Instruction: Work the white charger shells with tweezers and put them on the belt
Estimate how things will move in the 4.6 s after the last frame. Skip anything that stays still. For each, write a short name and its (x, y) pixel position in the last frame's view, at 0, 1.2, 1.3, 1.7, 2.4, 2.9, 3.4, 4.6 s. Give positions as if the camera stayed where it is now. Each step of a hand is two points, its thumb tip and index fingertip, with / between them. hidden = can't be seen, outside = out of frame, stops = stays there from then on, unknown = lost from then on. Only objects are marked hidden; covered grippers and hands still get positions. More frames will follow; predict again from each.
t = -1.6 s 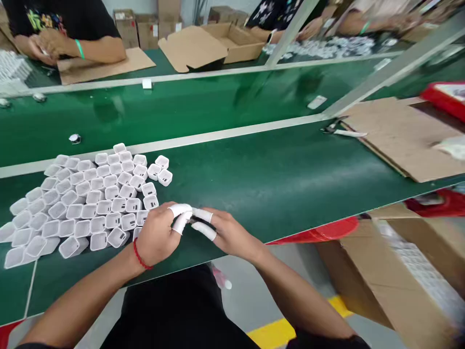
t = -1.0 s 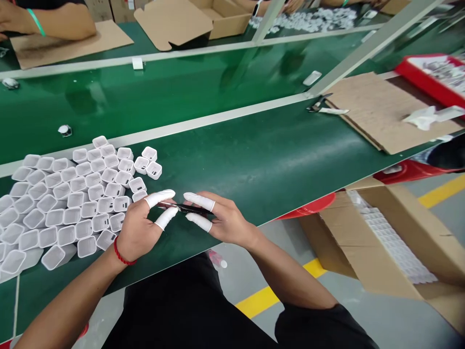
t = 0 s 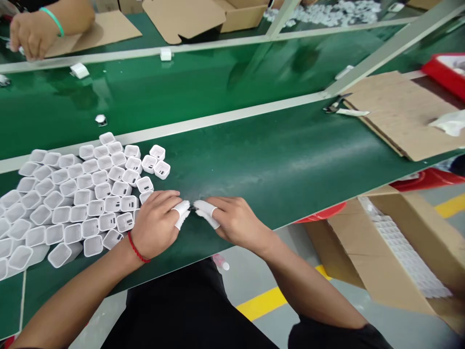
black metal tweezers: (193, 208) (207, 178) (204, 178) (206, 132) (163, 101) (212, 130) (229, 139) (220, 156)
white charger shell: hidden (129, 232) (129, 232) (129, 232) (129, 232) (129, 232) (157, 241) (176, 175)
charger circuit insert with white cap: (101, 120) (101, 120) (101, 120) (101, 120) (112, 86) (158, 111) (241, 127) (190, 151)
left hand: (185, 209)/(189, 206) (191, 246)/(181, 259) (192, 254)/(182, 260) (197, 266)/(180, 264) (191, 251)/(179, 243) (142, 253)/(153, 245) (147, 245)/(161, 245) (182, 185)/(184, 162)
right hand: (209, 209)/(199, 209) (211, 179)/(214, 186) (207, 180)/(214, 187) (197, 141)/(208, 150) (151, 106)/(160, 109) (198, 142)/(191, 136) (216, 153)/(204, 135) (198, 173)/(191, 150)

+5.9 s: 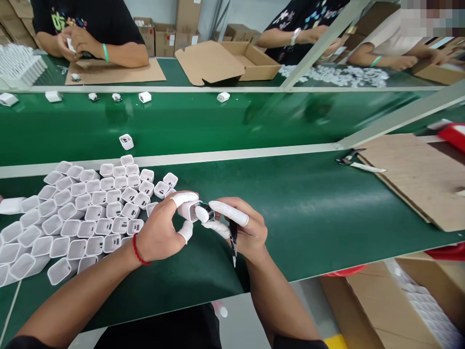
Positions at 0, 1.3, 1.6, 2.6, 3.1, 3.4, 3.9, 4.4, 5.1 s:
black metal tweezers: (233, 238) (221, 211) (215, 196) (211, 196) (221, 185) (212, 200) (203, 206) (212, 197) (212, 200)
white charger shell: (190, 210) (190, 210) (192, 211) (188, 215) (187, 209) (185, 215) (186, 222) (184, 217) (187, 213)
charger circuit insert with white cap: (203, 213) (198, 210) (193, 211) (192, 216) (190, 208) (191, 212) stops
left hand: (185, 220)/(198, 196) (191, 223)/(200, 201) (198, 223)/(198, 198) (198, 207)/(200, 203) (197, 206)/(198, 193) (195, 229)/(196, 199) (183, 233)/(191, 227) (189, 226)/(183, 209) (189, 217)/(199, 203)
right hand: (209, 221)/(214, 205) (202, 213)/(199, 196) (214, 202)/(202, 191) (212, 198)/(210, 179) (220, 198)/(216, 187) (203, 219)/(196, 210) (198, 224)/(194, 219) (202, 215)/(199, 204) (201, 220)/(196, 214)

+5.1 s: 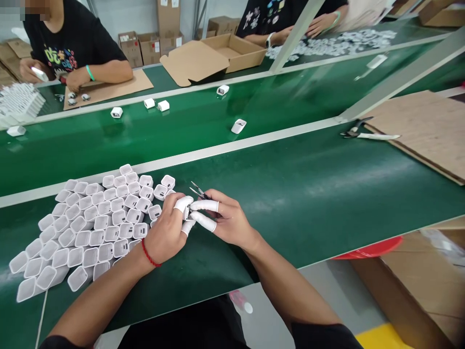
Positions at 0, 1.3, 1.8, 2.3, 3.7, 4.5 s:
black metal tweezers: (203, 196) (217, 194) (213, 196) (211, 199) (203, 202) (235, 184)
white charger shell: (184, 211) (189, 211) (189, 213) (190, 215) stops
charger circuit insert with white cap: (189, 211) (198, 214) (196, 215) (196, 215) (196, 218) (195, 215)
left hand: (187, 216)/(194, 201) (190, 217)/(195, 200) (189, 217)/(198, 201) (186, 217)/(198, 203) (190, 220)/(203, 208) (196, 209)/(203, 198)
right hand: (195, 216)/(191, 211) (209, 216)/(211, 211) (208, 217)/(211, 211) (209, 218)/(208, 212) (205, 220)/(205, 216) (232, 197)/(233, 170)

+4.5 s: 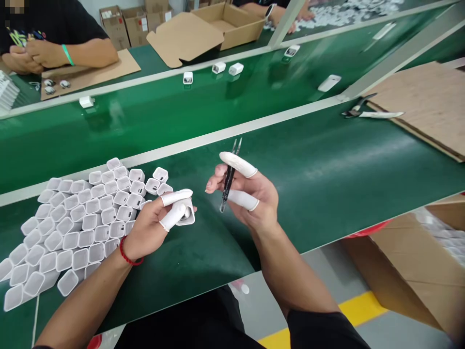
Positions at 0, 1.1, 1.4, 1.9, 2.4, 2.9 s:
black metal tweezers: (230, 175) (219, 221) (214, 219) (210, 224) (209, 229) (204, 240)
white charger shell: (185, 212) (176, 198) (175, 196) (175, 197) (177, 197) (178, 200)
charger circuit insert with white cap: (186, 211) (175, 197) (173, 196) (174, 196) (175, 196) (176, 199)
left hand: (187, 205)/(194, 192) (173, 197)/(177, 184) (171, 196)/(174, 183) (172, 197)/(174, 182) (173, 199)/(177, 185) (173, 202)/(177, 188)
right hand: (226, 190)/(227, 159) (201, 214)/(195, 207) (199, 214)/(195, 204) (202, 219)/(188, 207) (198, 221)/(186, 208) (199, 228)/(183, 220)

